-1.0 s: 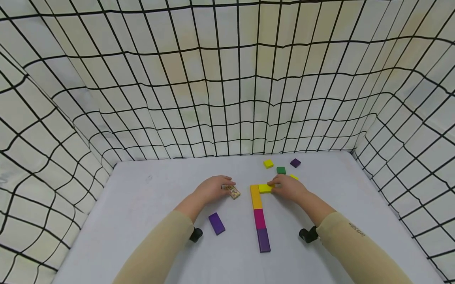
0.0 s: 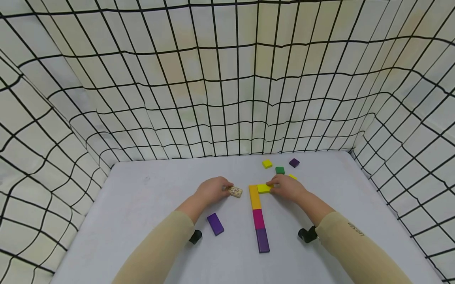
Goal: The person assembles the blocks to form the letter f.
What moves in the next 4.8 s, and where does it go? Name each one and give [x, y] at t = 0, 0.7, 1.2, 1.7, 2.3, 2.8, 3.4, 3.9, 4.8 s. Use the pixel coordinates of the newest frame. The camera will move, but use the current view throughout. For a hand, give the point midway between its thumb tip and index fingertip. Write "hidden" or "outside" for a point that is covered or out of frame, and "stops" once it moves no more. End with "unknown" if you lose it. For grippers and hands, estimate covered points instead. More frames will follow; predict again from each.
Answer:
left hand: [222, 189] [222, 190] [225, 190] [228, 190] [228, 190] [228, 188] [214, 191] [207, 203] [208, 223]

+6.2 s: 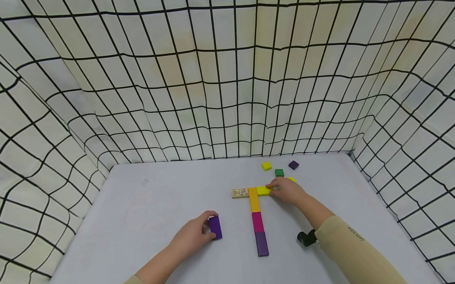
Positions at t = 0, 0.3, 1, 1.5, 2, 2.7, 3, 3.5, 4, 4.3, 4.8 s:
purple rectangular block: [215, 227] [217, 227] [222, 205] [235, 182] [243, 176] [244, 179] [248, 180] stops
left hand: [209, 225] [211, 222] [215, 200] [228, 178] [236, 172] [236, 175] [238, 176] stops

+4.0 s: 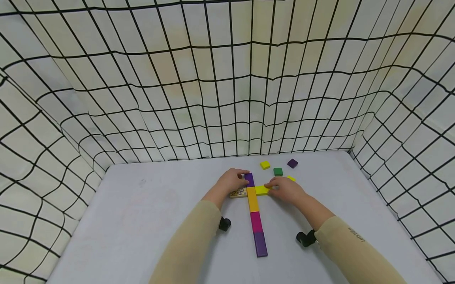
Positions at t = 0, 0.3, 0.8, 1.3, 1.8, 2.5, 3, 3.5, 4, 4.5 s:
left hand: [241, 177] [241, 176] [239, 174] [233, 178] [222, 188] [224, 192] stops
right hand: [257, 189] [257, 189] [257, 189] [257, 189] [257, 189] [257, 189] [256, 188] [257, 186] [274, 180] [279, 179]

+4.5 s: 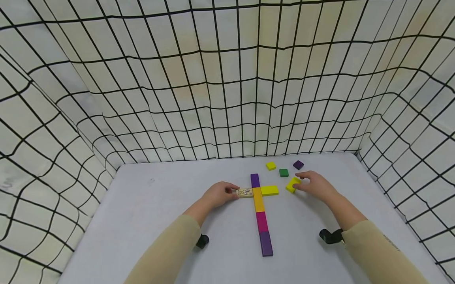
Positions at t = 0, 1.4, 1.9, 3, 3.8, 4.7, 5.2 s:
yellow rectangular block: [294, 185] [294, 185] [288, 178] [263, 162] [256, 164] stops
right hand: [285, 180] [286, 178] [281, 171] [257, 157] [250, 161] [249, 167] [248, 167]

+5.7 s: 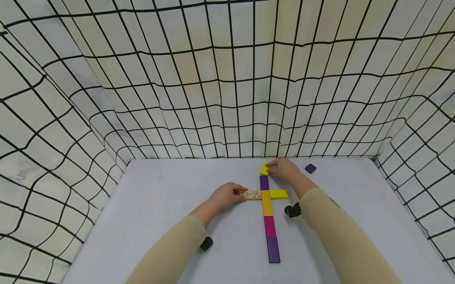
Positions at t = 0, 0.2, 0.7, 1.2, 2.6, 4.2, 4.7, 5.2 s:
small yellow square block: [281, 169] [281, 169] [281, 169] [281, 169] [279, 167] [276, 162] stops
right hand: [258, 169] [258, 168] [265, 163] [272, 162] [270, 166] [269, 161] stops

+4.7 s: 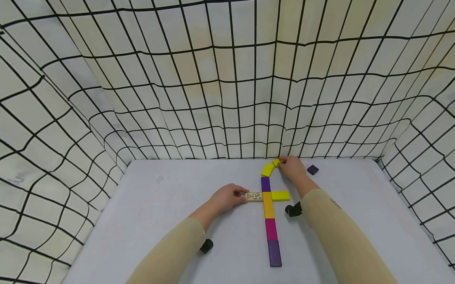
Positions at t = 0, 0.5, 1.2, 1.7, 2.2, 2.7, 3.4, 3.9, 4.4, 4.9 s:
small green square block: [296, 178] [296, 178] [296, 178] [296, 178] [296, 178] [296, 178] [294, 177] [294, 177] [292, 172] [288, 168]
right hand: [270, 162] [269, 162] [270, 161] [280, 161] [286, 169] [286, 175] [285, 175] [286, 176] [284, 171] [281, 167]

